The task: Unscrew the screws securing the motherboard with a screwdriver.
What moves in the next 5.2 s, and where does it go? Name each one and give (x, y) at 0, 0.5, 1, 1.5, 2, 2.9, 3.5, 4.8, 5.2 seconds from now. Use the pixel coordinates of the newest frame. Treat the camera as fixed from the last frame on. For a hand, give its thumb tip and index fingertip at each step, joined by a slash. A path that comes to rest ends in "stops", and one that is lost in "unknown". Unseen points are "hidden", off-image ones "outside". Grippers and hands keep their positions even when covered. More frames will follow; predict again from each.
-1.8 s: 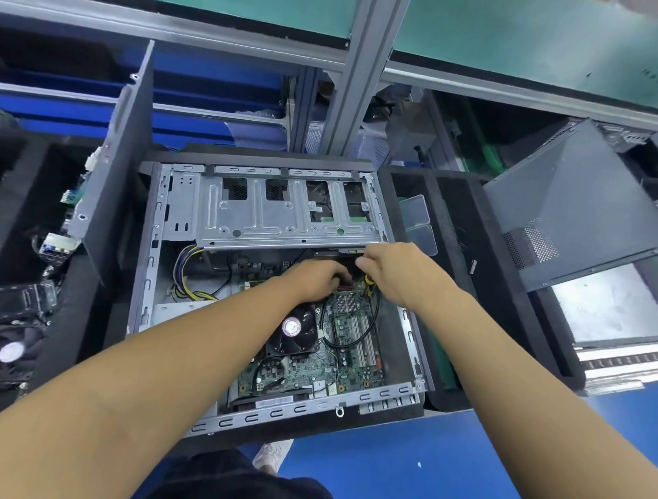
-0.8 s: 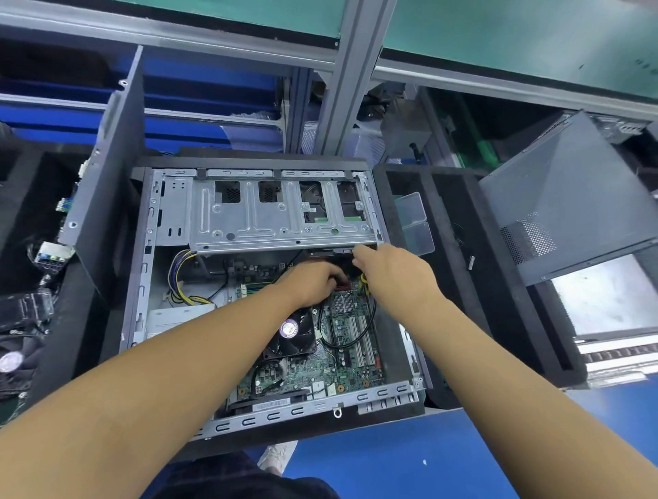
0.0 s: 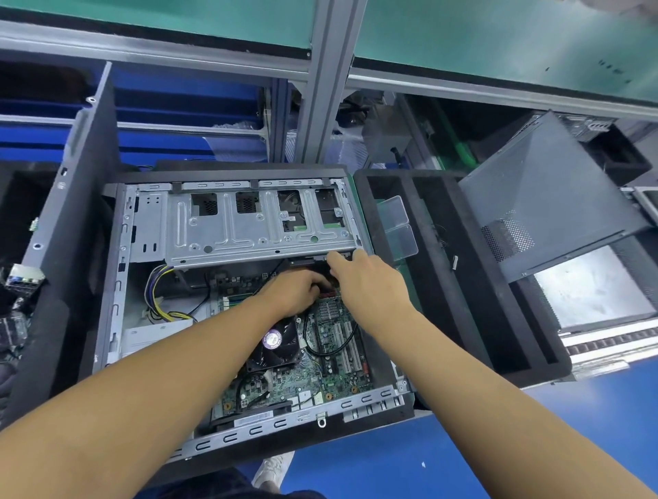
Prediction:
yellow-handled screwdriver: (345, 283) (346, 283) (343, 282) (345, 275) (341, 287) (346, 282) (350, 271) (383, 272) (483, 249)
left hand: (315, 285)/(330, 285) (315, 283)/(330, 284) (315, 283)/(331, 283) (314, 283)/(330, 283) (315, 284)/(330, 282) (319, 288)/(336, 282) (335, 313)/(327, 282) (337, 278)/(328, 299) (430, 247)/(429, 268)
right hand: (343, 266)/(340, 258) (351, 272)/(345, 262) (358, 274)/(342, 261) (345, 268)/(346, 256) (333, 271)/(335, 271) (351, 276)/(335, 264) (363, 256)/(349, 243) (396, 220)/(397, 236) (527, 200)/(528, 228)

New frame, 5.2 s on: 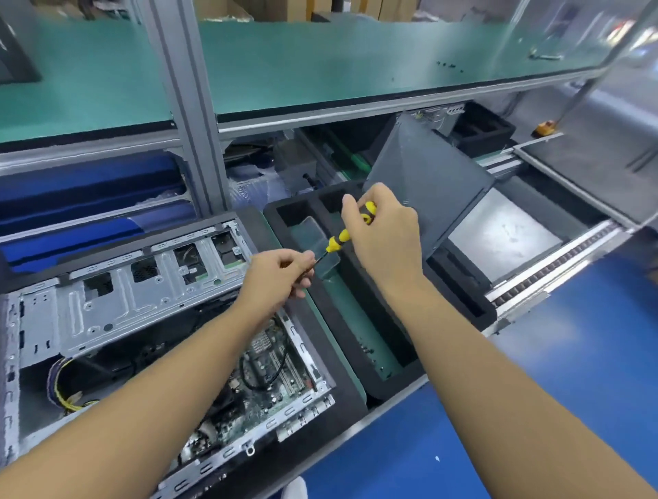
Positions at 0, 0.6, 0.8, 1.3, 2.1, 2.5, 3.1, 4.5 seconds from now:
yellow-handled screwdriver: (335, 243) (421, 312) (410, 308) (285, 260) (260, 271) (252, 299) (225, 335) (325, 323)
left hand: (311, 254)/(315, 273) (369, 329)/(381, 336) (373, 310)/(363, 318) (260, 281)/(275, 279) (232, 430)/(203, 345) (224, 413)/(203, 361) (225, 414)/(207, 360) (248, 326)/(264, 326)
right hand: (349, 194)/(362, 215) (423, 307)/(443, 311) (412, 300)/(434, 305) (296, 266)/(290, 271) (253, 290)/(247, 288) (247, 320)/(245, 319) (228, 341)/(224, 348) (324, 321)/(330, 324)

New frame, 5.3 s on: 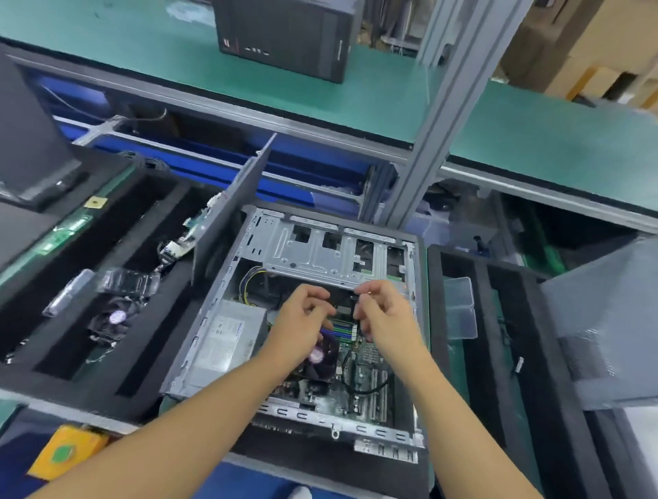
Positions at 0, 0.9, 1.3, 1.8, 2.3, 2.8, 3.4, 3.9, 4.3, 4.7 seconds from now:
long orange-and-black screwdriver: hidden outside outside outside outside (177, 172) (332, 171) (301, 197) (293, 219) (292, 221)
left hand: (320, 309)/(328, 299) outside outside outside outside (201, 179)/(238, 207) (314, 235)/(320, 229) (301, 251)/(305, 250) (296, 261)/(297, 261) (295, 261)/(298, 260)
right hand: (363, 298)/(355, 293) outside outside outside outside (194, 150)/(205, 138) (328, 119)/(346, 129) (288, 163)/(304, 165) (283, 191)/(299, 187) (281, 191)/(296, 189)

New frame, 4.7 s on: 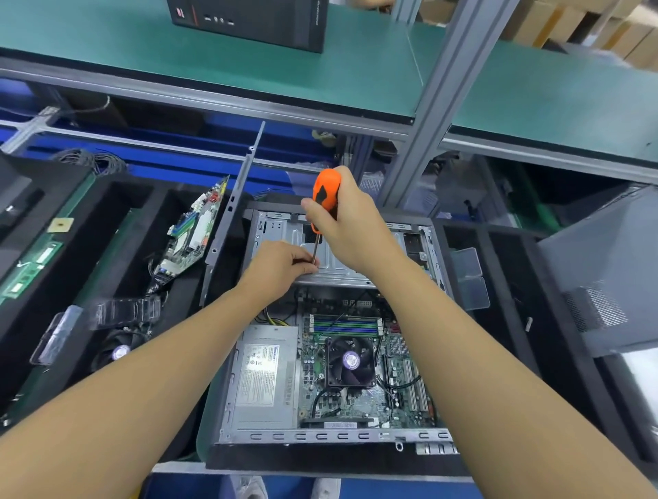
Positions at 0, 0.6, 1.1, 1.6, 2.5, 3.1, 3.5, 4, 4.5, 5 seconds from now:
long orange-and-black screwdriver: (318, 230) (318, 229) (319, 228) (318, 231) (320, 221) (322, 220) (321, 208) stops
left hand: (315, 266)/(316, 264) (315, 266)/(317, 261) (315, 265)/(317, 260) (322, 269)/(323, 257) (334, 233)/(343, 205) (332, 218)/(337, 203) (338, 219)/(328, 197) (342, 226)/(338, 212) (340, 223)/(332, 198) (329, 224)/(331, 217)
right hand: (303, 199)/(319, 194) (303, 198)/(319, 187) (304, 195)/(320, 185) (303, 204)/(318, 198) (316, 182)/(318, 169) (315, 181)/(319, 170) (303, 161)/(335, 160) (307, 165)/(342, 170) (314, 189)/(308, 179) (320, 199)/(306, 187)

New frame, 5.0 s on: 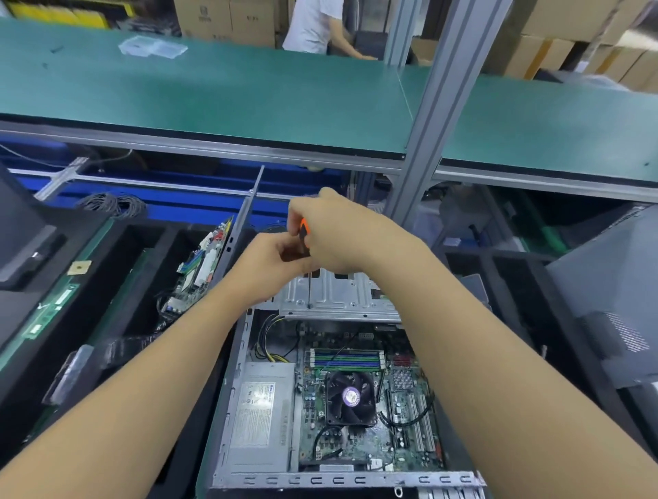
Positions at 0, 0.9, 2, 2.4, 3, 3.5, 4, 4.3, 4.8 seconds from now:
long orange-and-black screwdriver: (307, 252) (314, 256) (316, 266) stops
left hand: (319, 261)/(320, 256) (327, 262)/(327, 243) (319, 261)/(326, 245) (332, 266)/(325, 245) (332, 267)/(329, 250) (327, 263)/(330, 248) (326, 264)/(330, 250) (337, 268)/(324, 248) (335, 265)/(323, 247)
right hand: (307, 240)/(294, 229) (313, 227)/(316, 221) (309, 234)/(309, 221) (307, 219)/(322, 215) (308, 226)/(320, 218) (306, 227)/(317, 220) (304, 228)/(319, 218) (286, 211)/(319, 209) (298, 223)/(319, 212)

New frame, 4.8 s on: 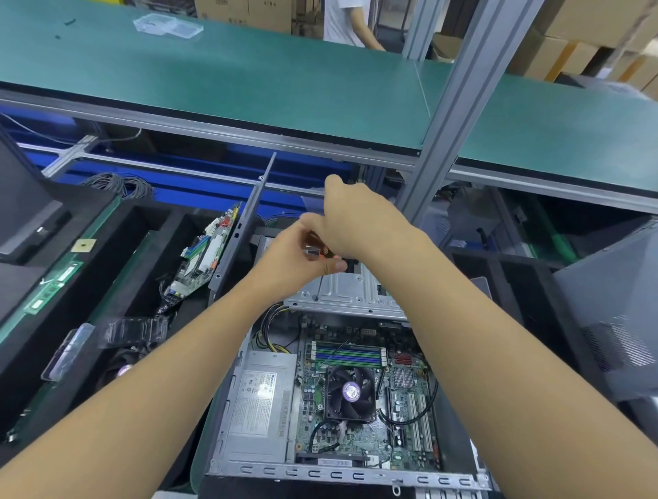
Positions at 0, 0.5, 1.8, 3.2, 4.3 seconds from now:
long orange-and-black screwdriver: (324, 254) (341, 241) (357, 215) (650, 399) (519, 325)
left hand: (344, 259)/(334, 240) (283, 307)/(281, 318) (311, 330)/(315, 347) (518, 401)/(517, 414) (507, 286)/(529, 288)
right hand: (311, 213)/(332, 203) (340, 192)/(345, 189) (352, 163)/(375, 160) outside (524, 359)/(509, 328)

